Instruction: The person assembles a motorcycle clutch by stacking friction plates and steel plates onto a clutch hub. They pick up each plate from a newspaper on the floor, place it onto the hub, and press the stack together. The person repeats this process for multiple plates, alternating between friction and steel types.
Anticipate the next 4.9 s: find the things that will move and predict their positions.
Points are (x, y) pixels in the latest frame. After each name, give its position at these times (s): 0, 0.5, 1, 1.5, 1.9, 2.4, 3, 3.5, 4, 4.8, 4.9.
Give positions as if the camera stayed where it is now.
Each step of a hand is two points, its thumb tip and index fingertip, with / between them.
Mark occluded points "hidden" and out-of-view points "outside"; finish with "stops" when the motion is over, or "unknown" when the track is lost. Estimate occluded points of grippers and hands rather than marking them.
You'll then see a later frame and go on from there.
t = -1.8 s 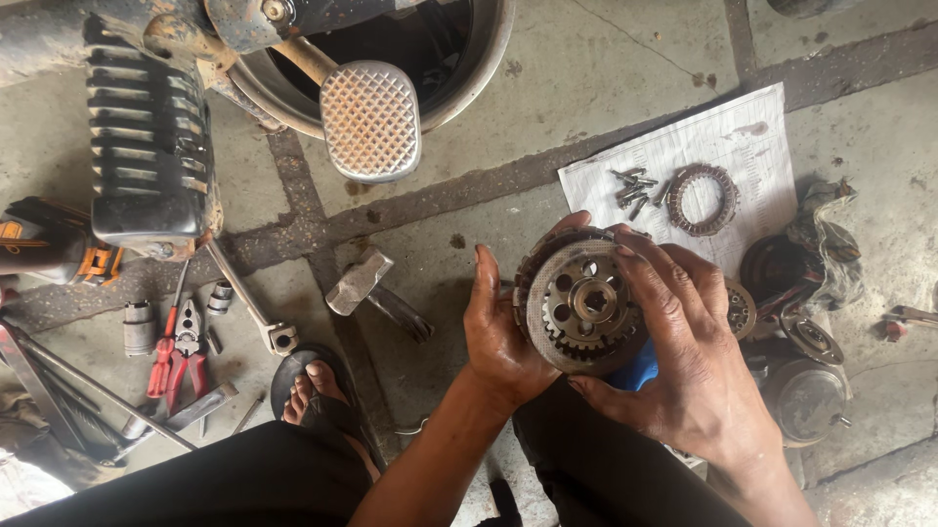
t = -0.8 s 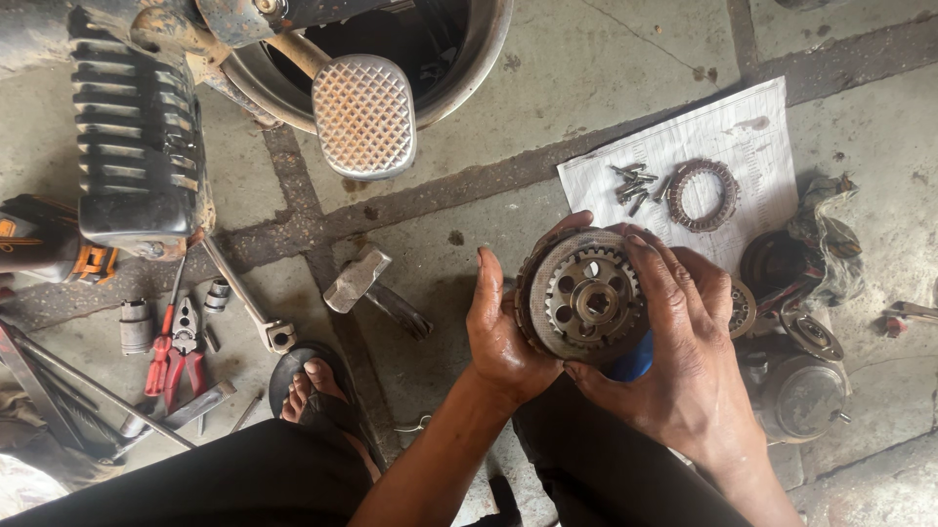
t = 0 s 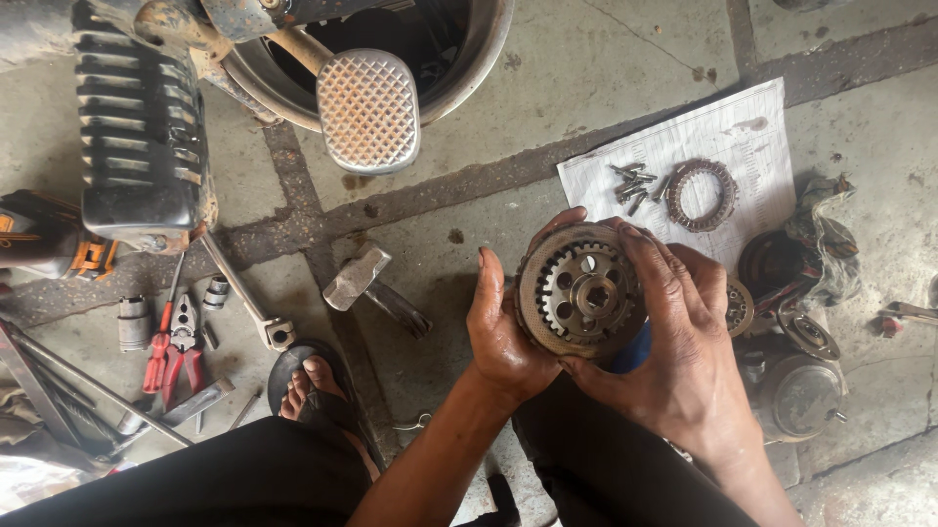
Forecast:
toothed clutch hub with plate stack: (586, 293) (584, 293) (567, 272) (577, 271) (581, 274) (585, 297) (588, 298) (591, 293) (572, 274) stops
grey steel clutch plate: (583, 290) (582, 290) (564, 272) (574, 272) (578, 274) hidden hidden hidden hidden hidden hidden
brown friction plate ring: (701, 195) (701, 195) (707, 189) (721, 222) (735, 257) (596, 298) (598, 293) (589, 288) (577, 270) (588, 272) (585, 269)
grey steel clutch plate: hidden hidden hidden (710, 192) (710, 192) (710, 192) (710, 192) (710, 192) (714, 190) (753, 186) (769, 183)
left hand: (477, 246)/(577, 217) (476, 248)/(577, 219) (458, 237)/(559, 203) (468, 234)/(571, 202) (470, 230)/(576, 201) (464, 236)/(587, 209) (472, 238)/(591, 214) (472, 236)/(589, 210) (453, 230)/(567, 192) stops
right hand: (570, 368)/(629, 230) (575, 368)/(628, 225) (679, 201)/(704, 185) (773, 168)/(762, 201) (813, 251)/(811, 245) (684, 292)/(691, 267) (685, 286)/(689, 264) (655, 292)/(667, 260) (693, 213)/(709, 195) (804, 186)/(818, 193) (824, 179)/(808, 190)

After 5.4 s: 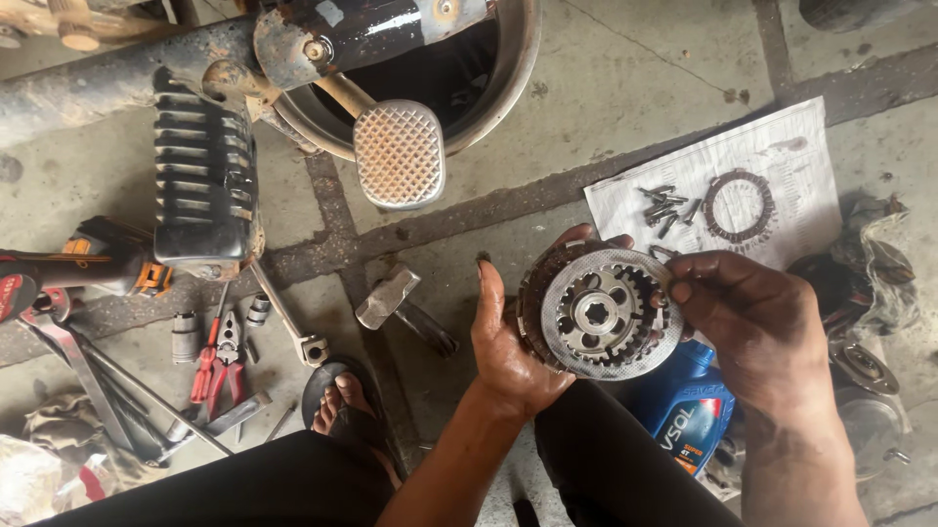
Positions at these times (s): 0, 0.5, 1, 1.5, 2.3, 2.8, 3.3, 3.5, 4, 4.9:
toothed clutch hub with plate stack: (591, 309) (597, 316) (598, 323) (604, 329) (612, 336) (616, 339) (624, 341) (625, 344) (623, 343) (576, 298)
brown friction plate ring: (585, 306) (592, 312) (591, 319) (598, 321) (608, 331) (607, 330) hidden hidden hidden hidden
grey steel clutch plate: (611, 313) (607, 350) (622, 356) (636, 351) (738, 394) (632, 350) (616, 338) (618, 340) (616, 338) (574, 297)
brown friction plate ring: (737, 206) (737, 206) (737, 206) (737, 206) (737, 206) (737, 206) (737, 206) (737, 206) (737, 206) (768, 188)
left hand: (478, 260)/(588, 232) (482, 262)/(594, 233) (476, 267)/(596, 233) (482, 270)/(602, 245) (488, 277)/(611, 256) (493, 276)/(616, 255) (500, 275)/(622, 253) (498, 278)/(622, 257) (498, 280)/(618, 264) (461, 259)/(566, 224)
right hand: (685, 301)/(677, 271) (647, 417)/(652, 424) (656, 435)/(677, 434) (723, 365)/(727, 337) (777, 448)/(780, 431) (673, 460)/(658, 441) (610, 432)/(670, 310) (603, 414)/(646, 289) (604, 413)/(655, 292) (745, 265)/(761, 237)

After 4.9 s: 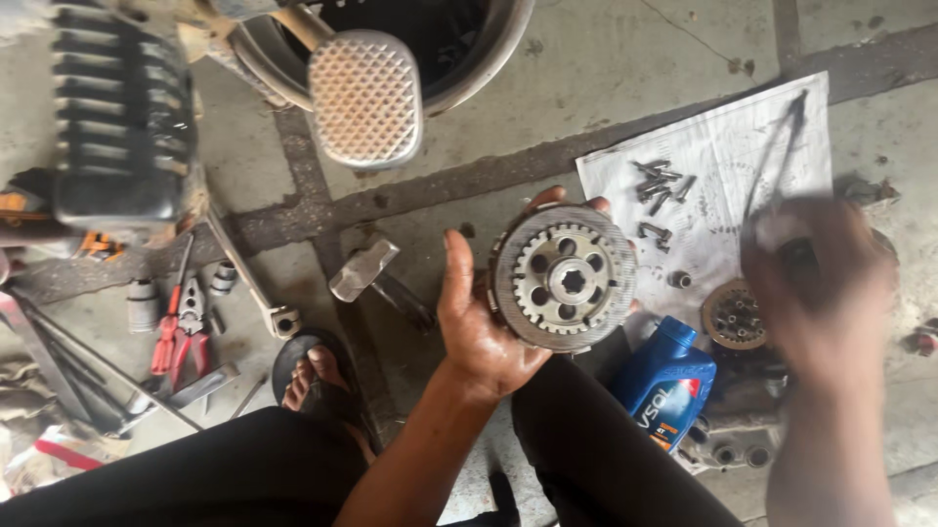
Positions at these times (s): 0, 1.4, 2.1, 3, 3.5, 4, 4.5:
toothed clutch hub with plate stack: (566, 278) (556, 324) (512, 378) outside outside outside outside
brown friction plate ring: (777, 164) (558, 317) (508, 367) outside hidden hidden hidden
round metal pressure plate with holes: hidden hidden (752, 346) (589, 476) outside outside outside
left hand: (439, 230)/(559, 195) (408, 265)/(549, 221) (333, 339)/(501, 277) outside outside outside outside
right hand: (749, 248)/(770, 217) (654, 339)/(665, 306) (694, 349)/(766, 279) unknown

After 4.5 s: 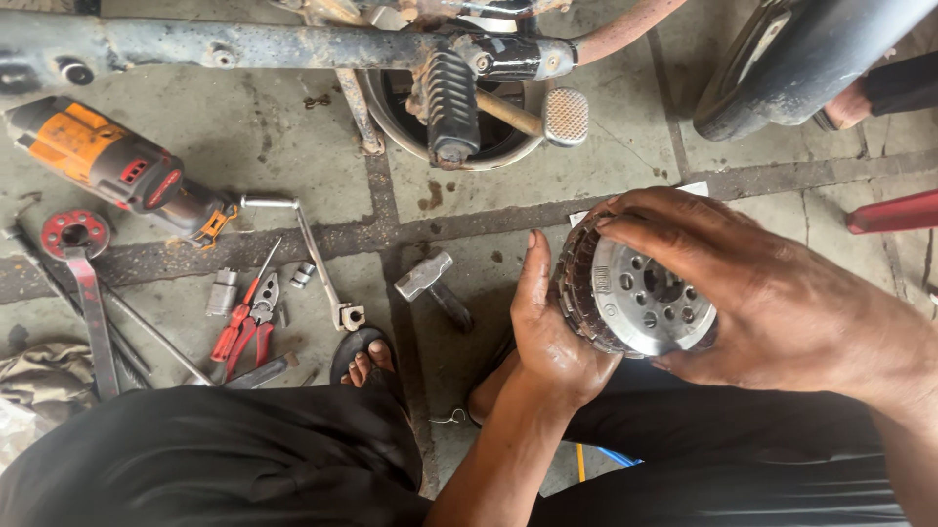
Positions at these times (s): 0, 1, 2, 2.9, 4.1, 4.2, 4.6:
toothed clutch hub with plate stack: (613, 284) (603, 288) (728, 319) outside (770, 271) (757, 279) (717, 294)
round metal pressure plate with holes: (654, 288) (618, 289) (748, 339) outside (802, 281) (790, 288) (747, 304)
left hand: (528, 236)/(616, 207) (520, 255)/(602, 228) (724, 328)/(699, 252) outside (757, 304)/(769, 170) (732, 279)/(745, 169) (674, 273)/(686, 215)
right hand: (674, 361)/(617, 233) (568, 276)/(597, 172) (718, 370)/(779, 314) outside/(832, 272) (817, 249)/(674, 147) (812, 254)/(664, 148) (769, 262)/(646, 159)

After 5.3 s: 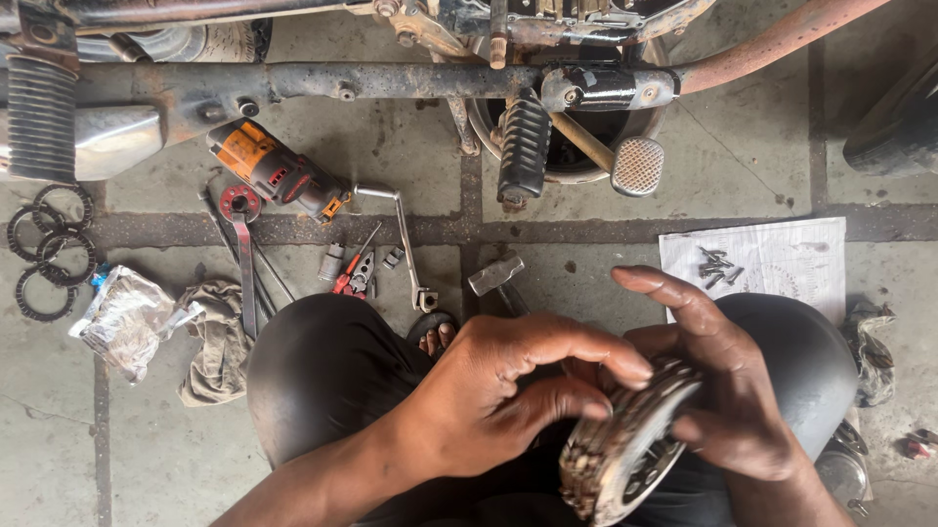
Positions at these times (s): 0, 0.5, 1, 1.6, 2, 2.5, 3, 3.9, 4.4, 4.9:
toothed clutch hub with plate stack: (624, 436) (618, 441) (603, 439) (598, 428) (588, 389) (609, 327) (624, 365) (613, 377) (618, 414) (619, 414)
round metal pressure plate with holes: (646, 452) (641, 454) (624, 450) (619, 441) (610, 410) (633, 338) (651, 372) (640, 385) (648, 426) (646, 425)
left hand: (604, 406)/(634, 362) (597, 417)/(622, 367) (581, 418)/(616, 354) (579, 406)/(598, 372) (567, 452)/(585, 318) (596, 431)/(558, 299) (598, 427)/(597, 330) (582, 380)/(596, 306) (592, 425)/(605, 376) (596, 418)/(605, 378)
right hand: (683, 428)/(632, 273) (670, 436)/(630, 279) (665, 436)/(621, 275) (650, 418)/(614, 266) (641, 382)/(626, 254) (682, 301)/(631, 273) (697, 315)/(610, 275) (671, 342)/(620, 281) (671, 385)/(607, 274) (669, 395)/(617, 266)

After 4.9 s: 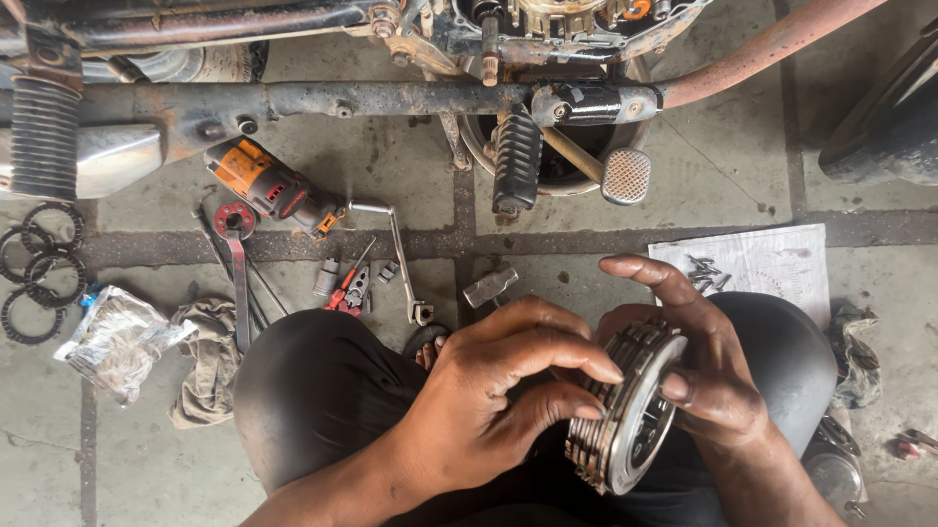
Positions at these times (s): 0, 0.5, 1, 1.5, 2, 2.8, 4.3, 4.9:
toothed clutch hub with plate stack: (621, 405) (631, 422) (635, 418) (638, 417) (638, 368) (647, 365) (658, 365) (661, 366)
round metal pressure plate with holes: (648, 414) (657, 430) (659, 429) (663, 428) (645, 392) (644, 387) (655, 389) (658, 389)
left hand: (600, 409)/(608, 368) (599, 435)/(614, 367) (599, 433)/(618, 364) (600, 428)/(619, 365) (596, 431)/(605, 342) (601, 385)/(614, 324) (606, 392)/(616, 322) (614, 396)/(616, 325)
right hand: (667, 385)/(612, 267) (694, 408)/(627, 265) (693, 412)/(633, 262) (699, 408)/(644, 264) (640, 377)/(719, 251) (629, 379)/(723, 287) (682, 409)/(699, 331) (693, 408)/(707, 328)

